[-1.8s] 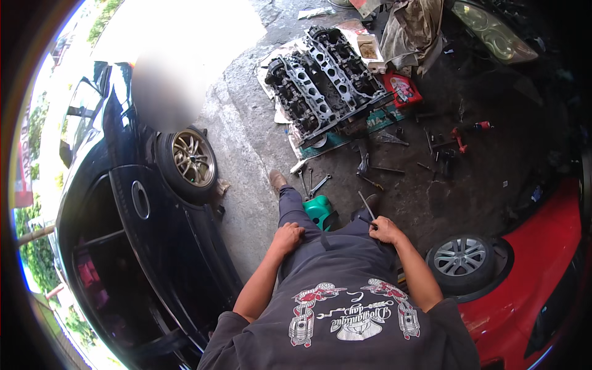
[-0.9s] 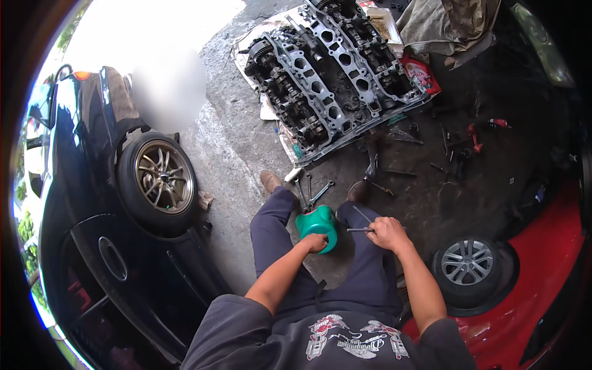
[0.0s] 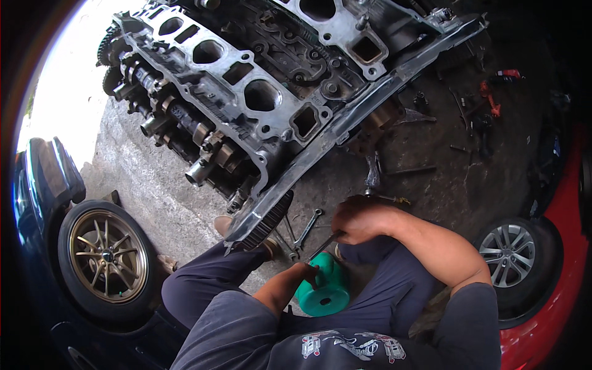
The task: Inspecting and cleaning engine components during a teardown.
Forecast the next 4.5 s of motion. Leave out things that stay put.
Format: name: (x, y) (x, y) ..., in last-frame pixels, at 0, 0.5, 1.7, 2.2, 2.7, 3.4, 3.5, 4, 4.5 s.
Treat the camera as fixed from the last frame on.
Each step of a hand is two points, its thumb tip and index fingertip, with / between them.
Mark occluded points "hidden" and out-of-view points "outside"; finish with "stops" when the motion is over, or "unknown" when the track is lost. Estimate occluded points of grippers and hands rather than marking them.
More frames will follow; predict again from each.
metal T-handle socket wrench: (327, 243) (319, 261) (421, 203) hidden hidden hidden hidden hidden hidden
left hand: (326, 286)/(323, 271) (338, 288)/(331, 274) (278, 284)/(267, 258) (260, 274)/(254, 255) (252, 269)/(245, 249) (259, 277)/(250, 251) (264, 279)/(252, 252) (263, 275)/(246, 248) (248, 237)/(217, 216)
right hand: (341, 238)/(346, 231) (336, 255)/(343, 248) (454, 196)/(446, 197) (393, 194)/(390, 199) (394, 197)/(391, 204) (404, 190)/(401, 200) (411, 185)/(408, 194) (430, 152)/(427, 138) (394, 109)/(386, 101)

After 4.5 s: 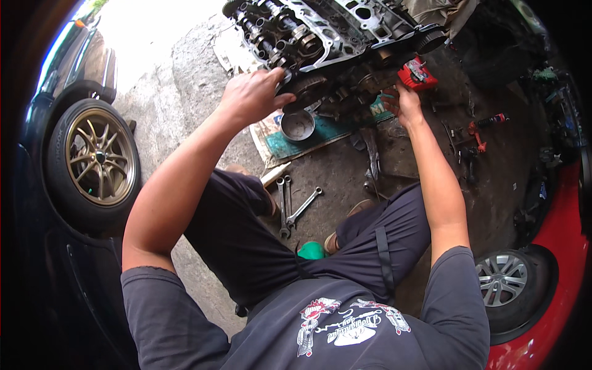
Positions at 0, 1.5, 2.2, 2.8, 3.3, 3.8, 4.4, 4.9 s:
left hand: (293, 97)/(276, 80) (277, 97)/(270, 84) (265, 97)/(264, 85) (266, 98)/(263, 86) (274, 100)/(271, 90) (275, 100)/(271, 90) (281, 99)/(274, 87) (325, 141)/(316, 136)
right hand: (395, 84)/(391, 83) (365, 106)/(361, 108) (350, 93)/(362, 88) (350, 95)/(362, 90) (352, 93)/(360, 89) (353, 92)/(359, 88) (348, 102)/(344, 102) (348, 99)/(344, 101)

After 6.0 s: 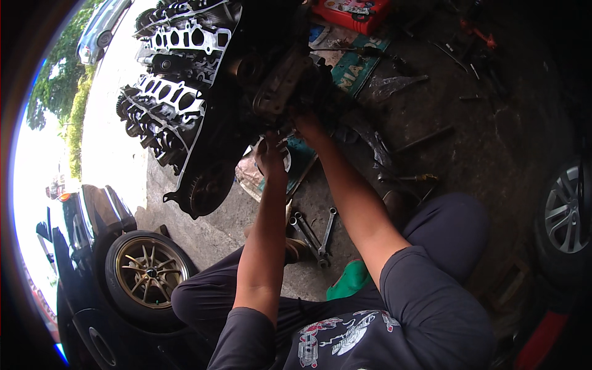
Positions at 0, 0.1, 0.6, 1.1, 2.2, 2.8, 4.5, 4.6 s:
left hand: (268, 131)/(275, 132) (267, 131)/(275, 132) (268, 127)/(271, 123) (294, 133)/(270, 113) (205, 219)/(193, 190) (201, 212)/(191, 188) (208, 210)/(193, 188) (207, 211)/(193, 189)
right hand: (290, 106)/(289, 112) (291, 106)/(288, 115) (328, 57)/(323, 56) (306, 53)/(317, 46) (318, 55)/(316, 57) (313, 52)/(312, 57) (316, 51)/(320, 54) (318, 53)/(322, 56)

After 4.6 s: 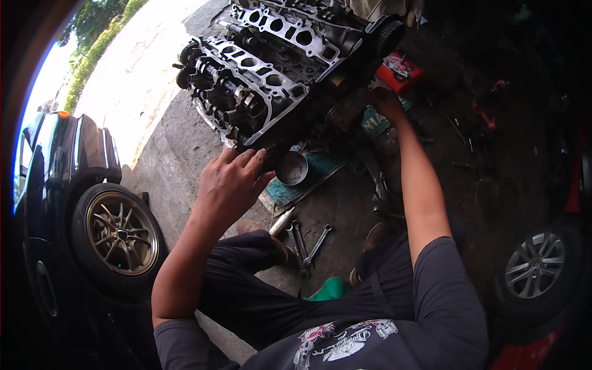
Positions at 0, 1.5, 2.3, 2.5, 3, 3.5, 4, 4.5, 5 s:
left hand: (270, 175)/(263, 151) (270, 177)/(263, 152) (269, 177)/(263, 153) (268, 177)/(262, 152) (281, 163)/(277, 147) (328, 118)/(329, 121) (328, 109)/(322, 110) (323, 116)/(317, 115) (322, 117)/(313, 116)
right hand: (370, 94)/(370, 98) (368, 93)/(369, 95) (366, 97)/(366, 98) (366, 94)/(367, 93) (361, 91)/(364, 92) (361, 89)/(364, 90) (358, 91)/(360, 98) (343, 122)/(340, 118) (336, 125)/(336, 115)

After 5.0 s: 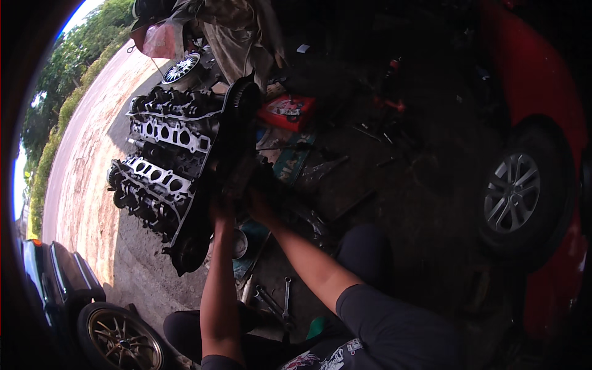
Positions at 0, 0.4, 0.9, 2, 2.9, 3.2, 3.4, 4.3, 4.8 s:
right hand: (244, 194)/(242, 186) (243, 195)/(242, 183) (246, 192)/(247, 183) (249, 189)/(251, 182) (245, 190)/(249, 181) (245, 190)/(248, 182) (244, 190)/(247, 181) (244, 192)/(247, 180) (258, 190)/(255, 191)

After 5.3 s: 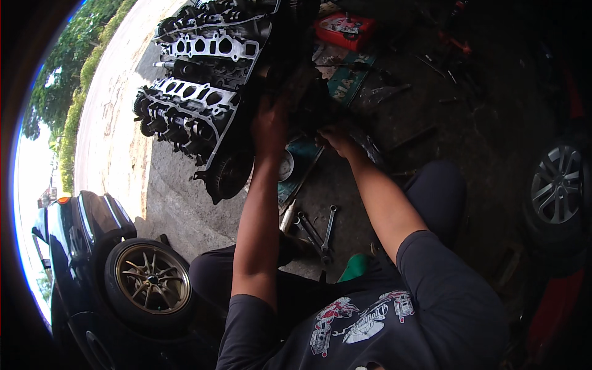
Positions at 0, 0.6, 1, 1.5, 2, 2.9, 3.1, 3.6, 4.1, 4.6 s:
right hand: (319, 130)/(315, 132) (310, 166)/(308, 164) (318, 163)/(313, 157) (327, 98)/(327, 96) (317, 82)/(318, 80) (316, 81)/(317, 77) (317, 79)/(318, 76) (314, 83)/(314, 77) (317, 84)/(316, 81) (318, 82)/(318, 85)

